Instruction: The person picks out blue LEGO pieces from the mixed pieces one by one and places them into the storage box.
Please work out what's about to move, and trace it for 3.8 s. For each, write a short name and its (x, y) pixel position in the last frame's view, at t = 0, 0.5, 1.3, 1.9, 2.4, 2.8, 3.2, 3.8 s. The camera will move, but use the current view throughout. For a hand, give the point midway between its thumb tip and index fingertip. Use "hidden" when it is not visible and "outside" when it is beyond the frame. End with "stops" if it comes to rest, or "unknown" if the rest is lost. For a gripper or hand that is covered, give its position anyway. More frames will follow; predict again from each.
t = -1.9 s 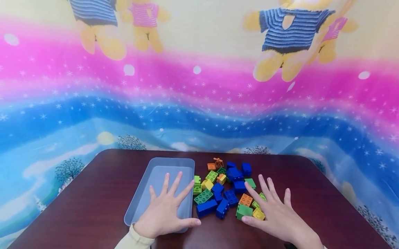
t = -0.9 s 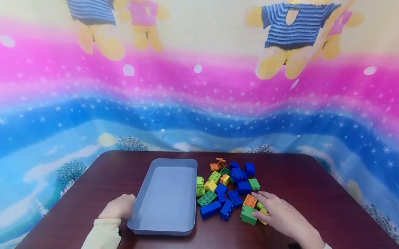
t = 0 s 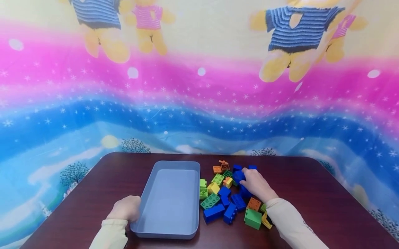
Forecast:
square blue brick: (239, 177) (239, 177) (238, 176) (238, 175) (227, 176) (210, 182) (190, 193) (170, 215)
right hand: (243, 178) (241, 180) (242, 179) (240, 178) (228, 178) (212, 184) (193, 195) (173, 219)

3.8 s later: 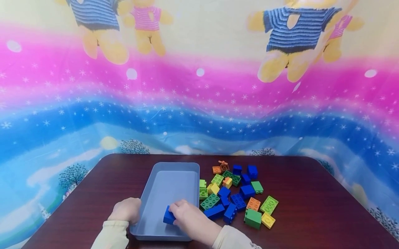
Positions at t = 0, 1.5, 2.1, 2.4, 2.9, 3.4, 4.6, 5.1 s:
square blue brick: (170, 216) (170, 227) stops
right hand: (173, 220) (171, 233) (175, 219) (183, 210) (208, 203) (221, 208) (228, 217) (227, 216)

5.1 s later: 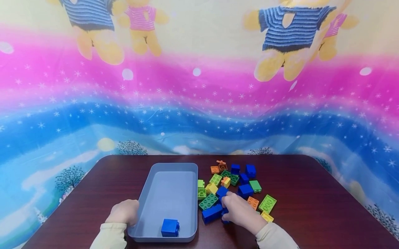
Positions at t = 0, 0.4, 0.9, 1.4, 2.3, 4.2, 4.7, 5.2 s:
narrow blue brick: (225, 214) (225, 212) (225, 203) (216, 200) (190, 199) (171, 213) stops
right hand: (225, 216) (224, 213) (225, 206) (215, 200) (188, 198) (170, 211) (169, 213) (174, 211)

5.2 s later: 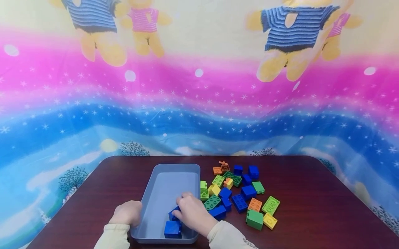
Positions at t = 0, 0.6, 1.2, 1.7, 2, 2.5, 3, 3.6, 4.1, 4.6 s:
long blue brick: (217, 213) (217, 213) (217, 213) (217, 213) (212, 217) (213, 216) (213, 216) (208, 200) (190, 211) (187, 222)
right hand: (177, 212) (189, 206) (206, 207) (211, 214) (213, 216) (217, 216) (217, 215) (214, 202) (197, 210) (192, 219)

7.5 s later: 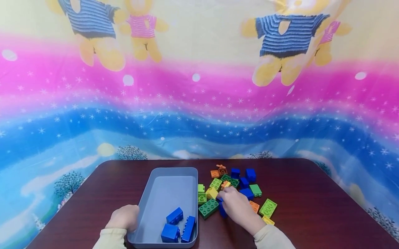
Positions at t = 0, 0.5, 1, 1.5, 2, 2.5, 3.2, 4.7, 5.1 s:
blue six-stud brick: (237, 203) (237, 203) (234, 203) (233, 203) (232, 202) (228, 196) (206, 189) (182, 207) (182, 208)
right hand: (223, 201) (233, 206) (235, 210) (236, 207) (236, 207) (229, 201) (209, 194) (184, 208) (185, 211)

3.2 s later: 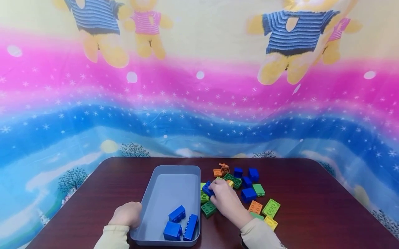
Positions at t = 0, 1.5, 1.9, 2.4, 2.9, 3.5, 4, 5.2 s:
blue six-stud brick: (209, 189) (185, 205) stops
right hand: (212, 193) (187, 207) (187, 210) (188, 207) (202, 202) (220, 204) (222, 210) (221, 201)

